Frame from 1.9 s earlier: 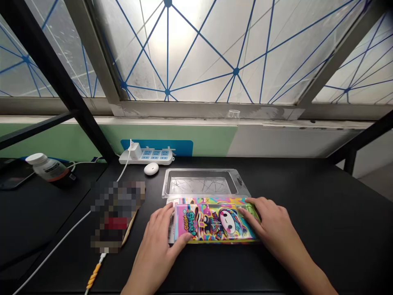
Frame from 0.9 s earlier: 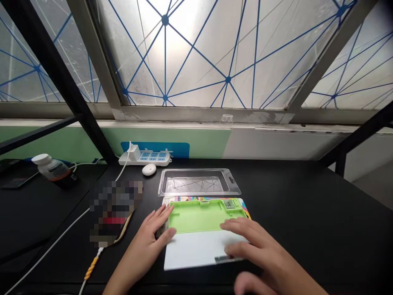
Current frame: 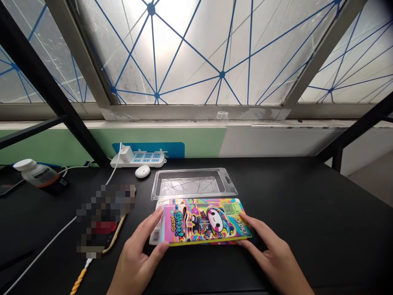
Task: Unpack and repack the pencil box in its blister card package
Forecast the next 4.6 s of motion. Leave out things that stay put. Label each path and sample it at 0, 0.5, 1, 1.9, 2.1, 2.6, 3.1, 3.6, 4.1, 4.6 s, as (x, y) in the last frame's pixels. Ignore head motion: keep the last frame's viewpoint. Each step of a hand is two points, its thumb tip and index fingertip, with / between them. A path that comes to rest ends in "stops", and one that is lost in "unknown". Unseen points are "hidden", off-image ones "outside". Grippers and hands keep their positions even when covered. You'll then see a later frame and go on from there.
colorful cartoon pencil box with green interior: (206, 224) (192, 182) (191, 187) (189, 188) (189, 188) (189, 188) (189, 188) (189, 188) (205, 193) (205, 196)
printed cardboard backing card: (201, 222) (201, 222) (201, 222) (214, 237) (238, 202) (250, 198) (263, 197) (258, 200) (257, 199) (254, 199)
clear plastic blister tray: (193, 184) (193, 184) (193, 184) (193, 184) (193, 184) (193, 184) (193, 184) (193, 184) (207, 194) (206, 197)
left hand: (165, 237)/(161, 208) (172, 187)/(165, 172) (186, 191)/(181, 176) (191, 185)/(188, 173) (192, 185)/(189, 176) (196, 190)/(192, 187) (196, 190)/(192, 186) (197, 188)/(194, 187) (193, 175)/(194, 175) (180, 168)/(187, 173)
right hand: (243, 235)/(241, 214) (219, 190)/(217, 175) (209, 209)/(206, 196) (212, 207)/(220, 207) (229, 184)/(236, 188) (228, 182)/(231, 184) (239, 179)/(243, 183) (232, 181)/(238, 185) (233, 180)/(237, 186) (223, 191)/(222, 179)

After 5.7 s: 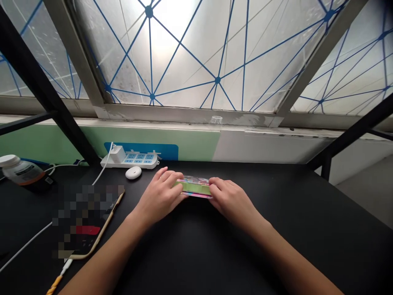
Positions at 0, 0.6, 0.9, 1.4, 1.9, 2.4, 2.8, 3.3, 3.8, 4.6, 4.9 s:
colorful cartoon pencil box with green interior: (190, 187) (186, 199) (188, 195) (188, 198) hidden hidden hidden hidden hidden (179, 192) (179, 192)
printed cardboard backing card: (190, 193) (186, 205) (189, 196) (190, 187) (194, 201) (189, 197) (203, 200) (213, 201) (225, 197) (253, 203) (264, 204)
clear plastic blister tray: (190, 184) (186, 200) (188, 197) (187, 201) (187, 203) (187, 204) (187, 205) (182, 203) (180, 198) stops
left hand: (187, 194)/(182, 193) (188, 205)/(186, 185) (194, 208)/(191, 177) (192, 206)/(189, 185) (195, 222)/(194, 201) (195, 222)/(191, 186) (195, 222)/(193, 187) (195, 209)/(190, 180) (190, 197)/(187, 176) (182, 198)/(179, 179) unknown
right hand: (210, 195)/(210, 195) (200, 210)/(198, 189) (204, 200)/(206, 179) (211, 203)/(215, 192) (193, 229)/(188, 195) (195, 235)/(189, 193) (212, 229)/(208, 198) (198, 236)/(189, 198) (193, 229)/(187, 194) (236, 205)/(217, 194) (244, 200)/(226, 188)

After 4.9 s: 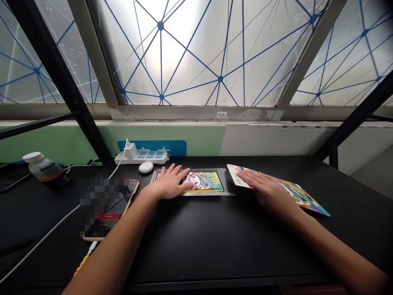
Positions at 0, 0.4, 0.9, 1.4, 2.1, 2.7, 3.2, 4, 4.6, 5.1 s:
colorful cartoon pencil box with green interior: (190, 182) (190, 182) (190, 182) (190, 182) (195, 180) (197, 177) (198, 219) (206, 223) (205, 216) (202, 212)
printed cardboard backing card: (276, 188) (246, 222) (201, 213) stops
right hand: (256, 185)/(237, 174) (232, 235)/(212, 218) (172, 235)/(165, 217) (183, 236)/(169, 223) (209, 185)/(210, 174) (217, 182)/(216, 176) (227, 236)/(223, 211) (244, 210)/(236, 195) (237, 207)/(235, 195) (193, 201)/(197, 200)

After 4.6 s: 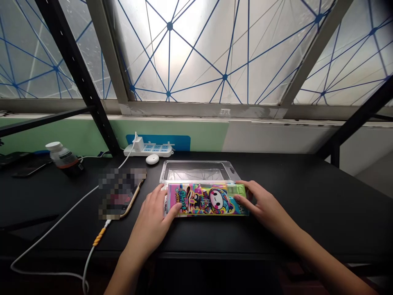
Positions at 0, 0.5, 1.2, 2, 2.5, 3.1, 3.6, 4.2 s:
colorful cartoon pencil box with green interior: (206, 201) (203, 197) (201, 197) (203, 196) (198, 160) (193, 169) stops
printed cardboard backing card: (204, 202) (204, 202) (204, 202) (204, 202) (204, 202) (203, 196) (210, 205) (239, 191)
left hand: (177, 203)/(172, 192) (176, 208)/(171, 183) (173, 205)/(167, 187) (174, 204)/(167, 182) (181, 164)/(174, 152) (195, 170)/(188, 161) (203, 165)/(195, 156) (201, 170)/(199, 160)
right hand: (236, 194)/(234, 185) (195, 188)/(199, 188) (234, 232)/(221, 198) (235, 207)/(231, 185) (218, 167)/(217, 155) (209, 211)/(199, 192) (205, 201)/(206, 190) (230, 176)/(237, 180)

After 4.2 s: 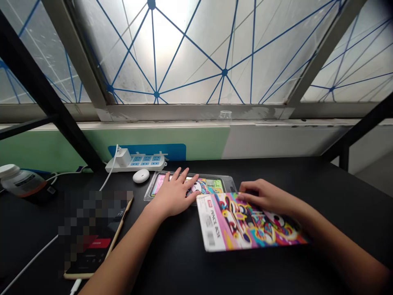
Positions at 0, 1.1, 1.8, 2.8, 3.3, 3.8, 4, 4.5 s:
colorful cartoon pencil box with green interior: (189, 188) (189, 188) (189, 188) (213, 209) (207, 204) (208, 201) (208, 200) (209, 197)
printed cardboard backing card: (251, 221) (283, 197) (288, 195) (272, 209) (260, 206) (216, 200) (221, 203) (210, 204)
clear plastic blister tray: (191, 188) (191, 188) (191, 188) (217, 211) (209, 206) (210, 202) (210, 200) (210, 195)
right hand: (238, 199)/(246, 202) (246, 181)/(252, 184) (249, 179)/(255, 181) (235, 188)/(239, 192) (236, 193)/(233, 181) (187, 190)/(189, 180) (214, 193)/(219, 185) (225, 206)/(220, 206)

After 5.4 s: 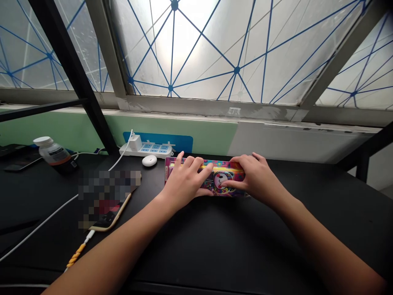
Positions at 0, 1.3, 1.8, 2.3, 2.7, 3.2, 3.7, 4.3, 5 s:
colorful cartoon pencil box with green interior: (208, 175) hidden hidden hidden (189, 178) (189, 178) (189, 178) (192, 174) (198, 188)
printed cardboard backing card: (208, 178) (224, 187) (239, 188) (244, 187) (280, 194) (235, 235) (202, 206) stops
clear plastic blister tray: (208, 177) hidden hidden hidden (194, 178) (194, 178) (194, 178) (194, 178) hidden
left hand: (212, 192)/(212, 165) (212, 209)/(206, 171) (214, 206)/(207, 166) (204, 181)/(198, 164) (196, 181)/(194, 167) (188, 172)/(187, 163) (192, 174)/(192, 165) (194, 173)/(193, 161) (184, 164)/(186, 162)
right hand: (223, 181)/(228, 165) (233, 212)/(221, 186) (234, 210)/(228, 186) (217, 201)/(209, 179) (268, 196)/(245, 182) (210, 242)/(187, 221) (183, 204)/(182, 200) (206, 178)/(211, 168) (208, 184)/(210, 171)

